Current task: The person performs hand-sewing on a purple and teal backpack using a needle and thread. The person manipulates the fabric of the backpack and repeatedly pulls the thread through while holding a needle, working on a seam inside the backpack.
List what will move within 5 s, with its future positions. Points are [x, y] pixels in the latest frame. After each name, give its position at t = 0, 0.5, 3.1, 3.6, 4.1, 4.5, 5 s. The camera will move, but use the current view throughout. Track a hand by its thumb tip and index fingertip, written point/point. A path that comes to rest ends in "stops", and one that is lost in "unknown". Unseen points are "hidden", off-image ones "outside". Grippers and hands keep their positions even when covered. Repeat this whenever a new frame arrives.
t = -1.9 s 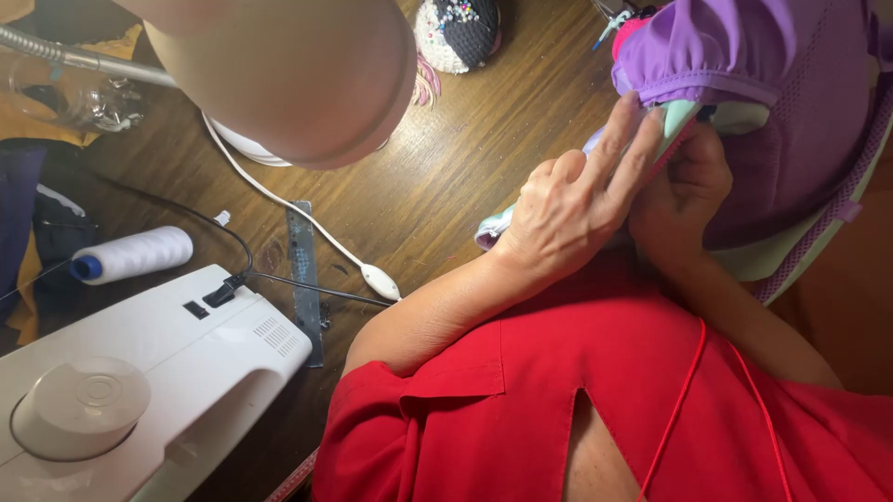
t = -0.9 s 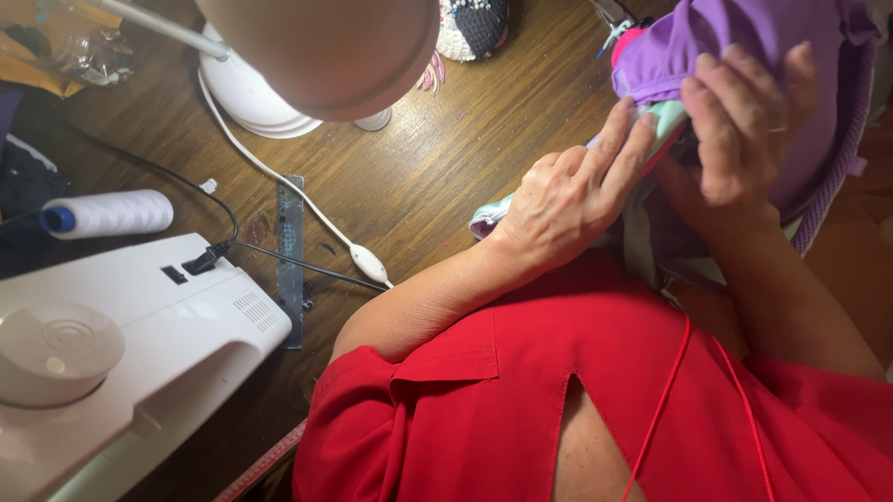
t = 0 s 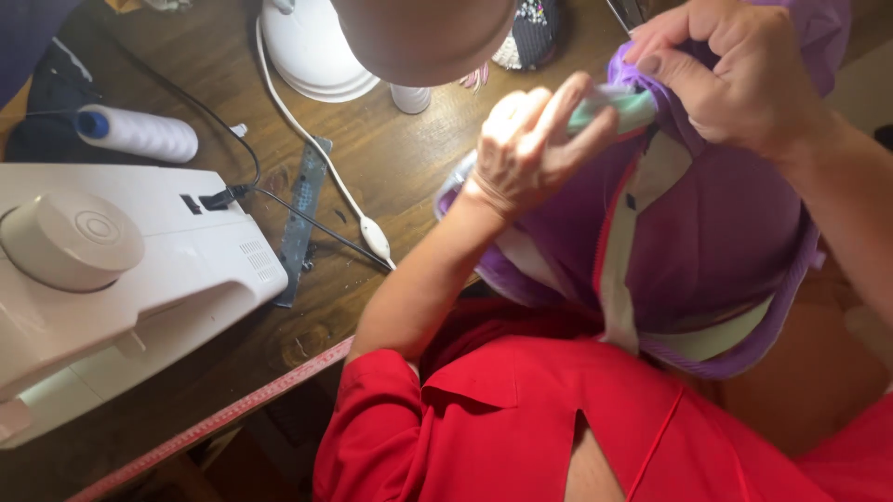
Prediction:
purple and teal backpack: [670, 195] [581, 201] [486, 201] [483, 197] [478, 208] [481, 210] [478, 204]
sewing needle with white thread: hidden hidden hidden hidden [565, 66] [595, 148] [571, 115]
left hand: [584, 109]/[613, 109] [438, 138]/[450, 135] [554, 152]/[533, 153] [562, 158]/[553, 138] [593, 168]/[554, 146] [567, 149]/[553, 132] [566, 152]/[547, 160]
right hand: [640, 47]/[638, 54] [573, 70]/[595, 79] unknown

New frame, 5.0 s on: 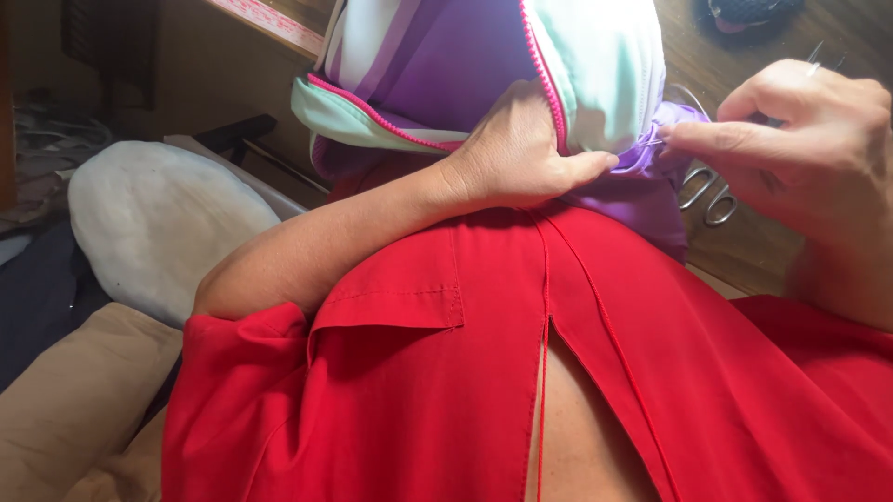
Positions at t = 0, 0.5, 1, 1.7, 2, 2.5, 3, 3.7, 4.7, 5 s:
sewing needle with white thread: [659, 135] [837, 152] [664, 115] [705, 44] [720, 37] [773, 21] [749, 67] [720, 122] [662, 167] [668, 153]
left hand: [613, 157]/[590, 141] [632, 123]/[619, 111] [613, 125]/[590, 136] [621, 132]/[600, 119] [623, 136]/[612, 119] [621, 138]/[619, 119] [625, 138]/[618, 125] [625, 134]/[627, 116] [606, 167]/[586, 155] [622, 105]/[600, 131]
right hand: [696, 109]/[672, 133] [787, 259]/[777, 138] [673, 121]/[675, 107] [703, 67]/[703, 80] [709, 74]/[716, 76] [778, 68]/[733, 75] [730, 118]/[703, 131] [743, 164]/[690, 131] [633, 189]/[680, 192] [640, 169]/[686, 164]

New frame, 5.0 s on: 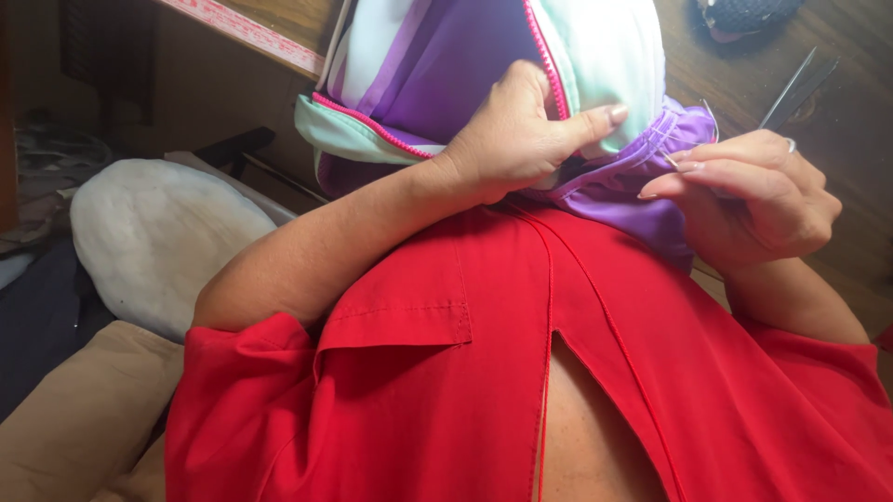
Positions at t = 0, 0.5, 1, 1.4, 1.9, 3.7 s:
sewing needle with white thread: [670, 162] [656, 152] [645, 156] [637, 160] [651, 169] hidden
left hand: [622, 116]/[602, 142] [610, 144]/[592, 149] [628, 158]/[602, 152] [629, 160]/[615, 139] [628, 169]/[612, 136] [630, 145]/[607, 152]
right hand: [642, 178]/[688, 172] [671, 150]/[685, 168] [668, 155]/[672, 180] [654, 148]/[660, 168] [660, 168]/[668, 174] unknown

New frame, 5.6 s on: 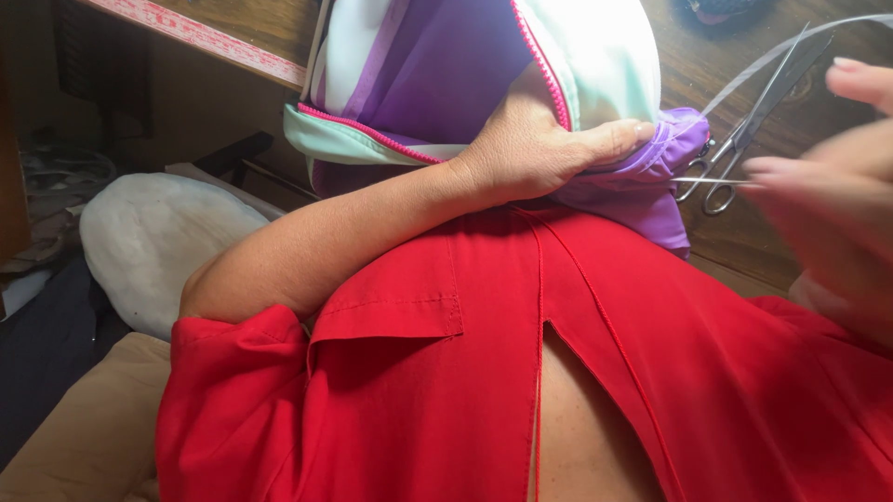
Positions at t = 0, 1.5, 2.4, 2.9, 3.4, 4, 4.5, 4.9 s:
purple and teal backpack: [486, 95] [496, 92] [495, 94] [494, 90] [499, 95] [511, 92] [513, 78] [511, 81]
sewing needle with white thread: [709, 181] [656, 165] [650, 148] [655, 152] [657, 146] [653, 144] [654, 138] [546, 84]
left hand: [650, 123]/[613, 142] [630, 139]/[604, 138] [641, 139]/[580, 144] [629, 133]/[599, 143] [580, 157]/[579, 148] [616, 124]/[592, 139] [640, 142]/[633, 128] [604, 128]/[633, 116]
right hand: [769, 184]/[765, 176] [668, 182]/[668, 171] [674, 186]/[656, 155] [667, 167]/[680, 161] [675, 135]/[678, 142] [669, 139]/[662, 142] [677, 132]/[670, 137] [672, 152]/[681, 107]

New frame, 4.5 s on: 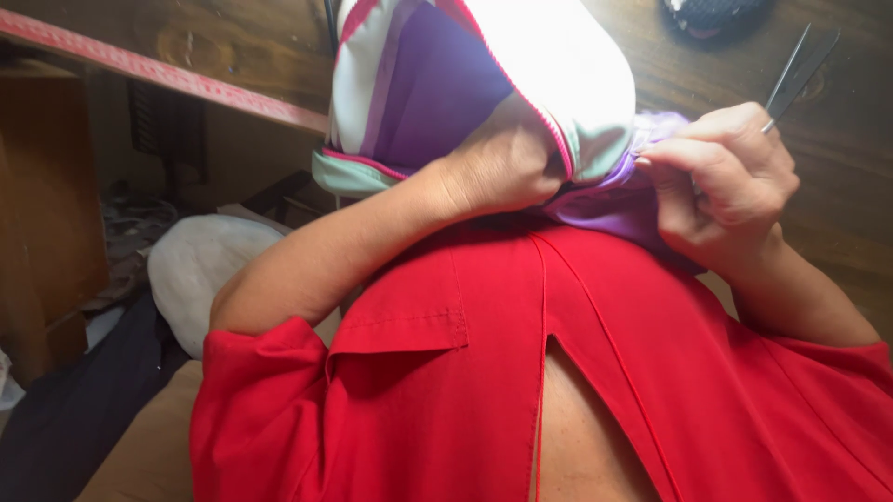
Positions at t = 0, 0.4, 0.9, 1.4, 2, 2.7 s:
purple and teal backpack: [495, 112] [495, 114] [497, 116] [492, 117] [519, 125] [545, 163]
sewing needle with white thread: [635, 153] [518, 117] [311, 52] [308, 141] [399, 123] [553, 269]
left hand: [617, 159]/[612, 146] [587, 148]/[612, 135] [269, 59]/[266, 61] [257, 139]/[266, 163] [371, 129]/[381, 137] [493, 47]/[628, 40]
right hand: [655, 147]/[650, 152] [650, 166]/[656, 123] [648, 157]/[675, 116] [634, 149]/[637, 133] [665, 112]/[691, 111] [574, 279]/[576, 283]

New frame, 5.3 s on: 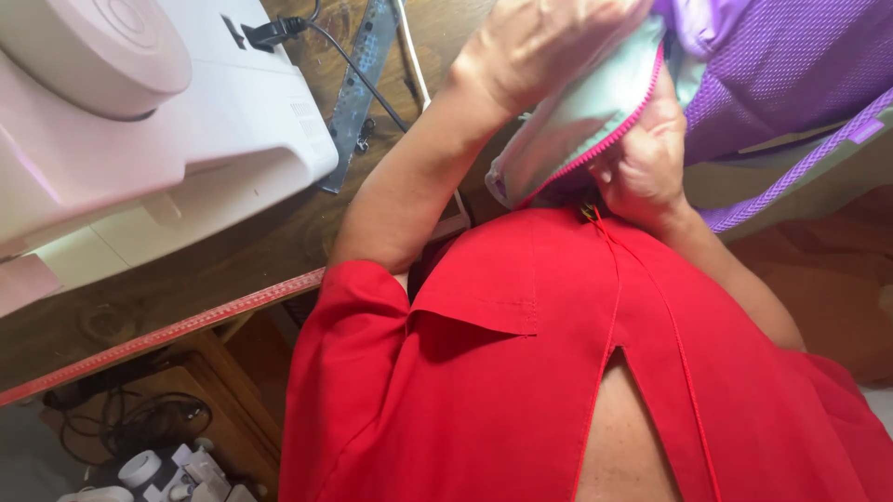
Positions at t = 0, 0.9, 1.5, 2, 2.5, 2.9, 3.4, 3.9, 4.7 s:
purple and teal backpack: [698, 98] [717, 93] [739, 77] [728, 85] [738, 95] [740, 88] [739, 90] [742, 87] [730, 81]
right hand: [592, 107]/[627, 35] [652, 100]/[643, 104] [649, 110]/[682, 61] [635, 114]/[651, 59] [634, 109]/[655, 55] [628, 92]/[642, 71] [662, 112]/[675, 53] [674, 90]/[695, 46] [659, 77]/[669, 37]

